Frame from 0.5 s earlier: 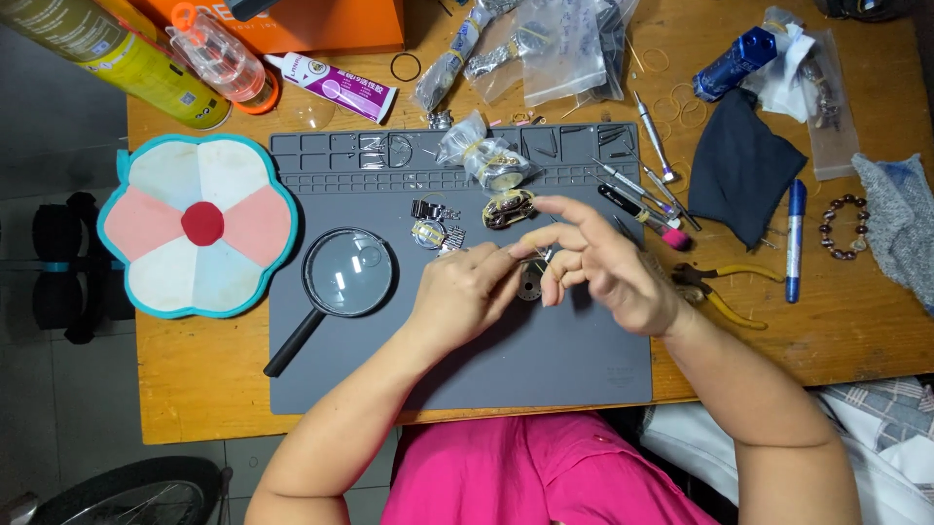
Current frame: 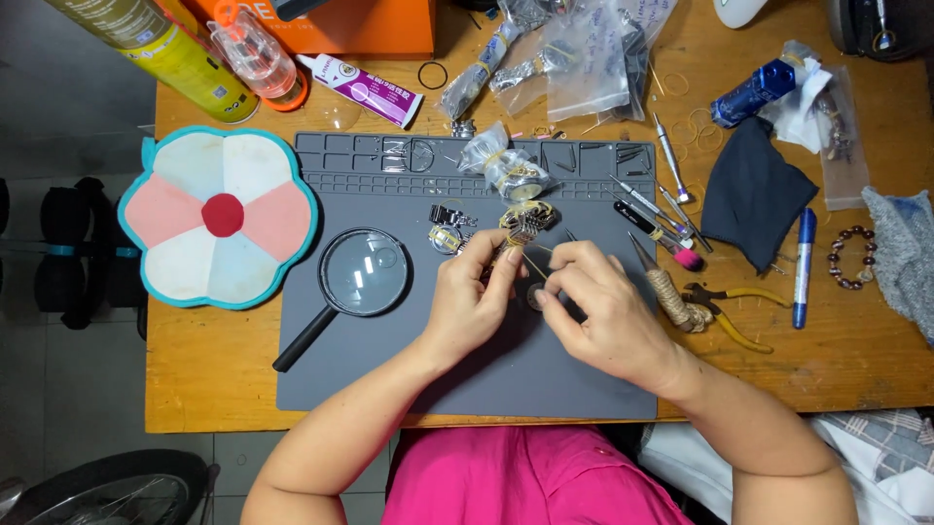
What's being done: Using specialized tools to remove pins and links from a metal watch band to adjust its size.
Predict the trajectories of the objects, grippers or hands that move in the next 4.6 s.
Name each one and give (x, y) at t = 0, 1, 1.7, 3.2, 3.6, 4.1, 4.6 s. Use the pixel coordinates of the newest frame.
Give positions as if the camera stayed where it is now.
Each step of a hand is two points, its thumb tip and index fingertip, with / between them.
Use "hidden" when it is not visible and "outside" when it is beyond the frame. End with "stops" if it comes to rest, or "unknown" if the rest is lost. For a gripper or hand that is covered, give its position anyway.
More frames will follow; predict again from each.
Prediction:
metal link watch: (515, 241) (505, 233) (554, 260) (504, 240) (521, 239) (555, 255) (512, 247)
yellow rubber band: (531, 262) (549, 245) (557, 257) (547, 253) (569, 247) (555, 247) (537, 254)
left hand: (511, 251)/(523, 246) (502, 227)/(517, 229) (541, 273)/(547, 263) (505, 244)/(521, 243) (517, 259)/(529, 246) (540, 273)/(547, 258) (521, 251)/(531, 250)
right hand: (541, 295)/(547, 293) (645, 264)/(651, 301) (640, 246)/(553, 239) (702, 248)/(626, 254) (747, 204)/(616, 182) (705, 213)/(596, 178) (540, 298)/(546, 259)

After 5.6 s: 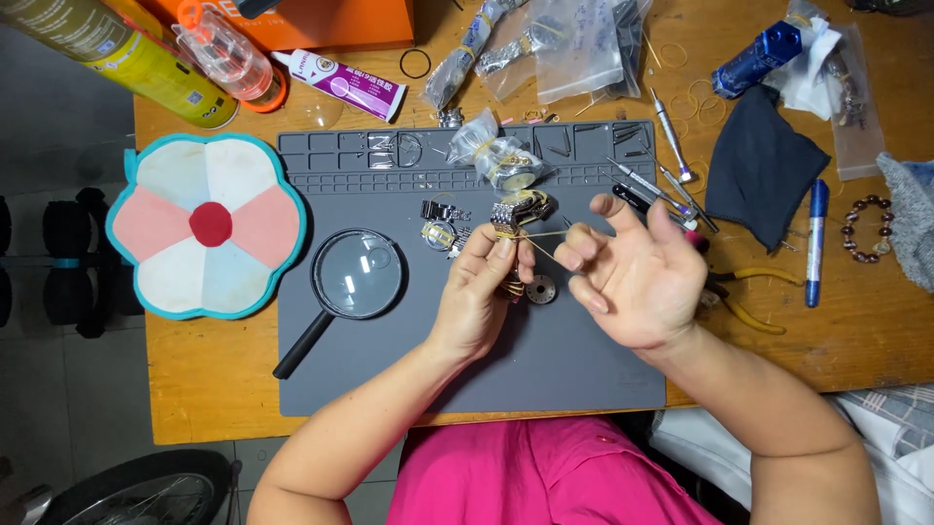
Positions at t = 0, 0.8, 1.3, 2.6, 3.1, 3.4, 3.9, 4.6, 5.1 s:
metal link watch: (505, 232) (542, 253) (520, 255) (589, 57) (551, 279) (554, 281) (575, 268) (586, 249) (582, 249)
yellow rubber band: (537, 241) (554, 248) (527, 257) (596, 57) (554, 283) (564, 283) (580, 270) (588, 252) (583, 252)
clear plastic zip bag: (576, 55) (576, 55) (576, 55) (588, 34) (536, 206) (544, 198) (573, 195) (563, 197) (562, 203)
left hand: (507, 241)/(521, 234) (518, 261)/(530, 244) (518, 268)/(523, 253) (462, 236)/(470, 222) (532, 272)/(522, 263) (534, 268)/(526, 261) (543, 278)/(546, 271) (545, 263)/(551, 275) (539, 273)/(530, 274)
right hand: (655, 210)/(596, 210) (725, 258)/(615, 160) (542, 280)/(528, 243) (594, 74)/(586, 68) (535, 289)/(536, 295) (528, 287)/(541, 285) (541, 285)/(560, 281) (549, 275)/(564, 276) (554, 263)/(570, 269)

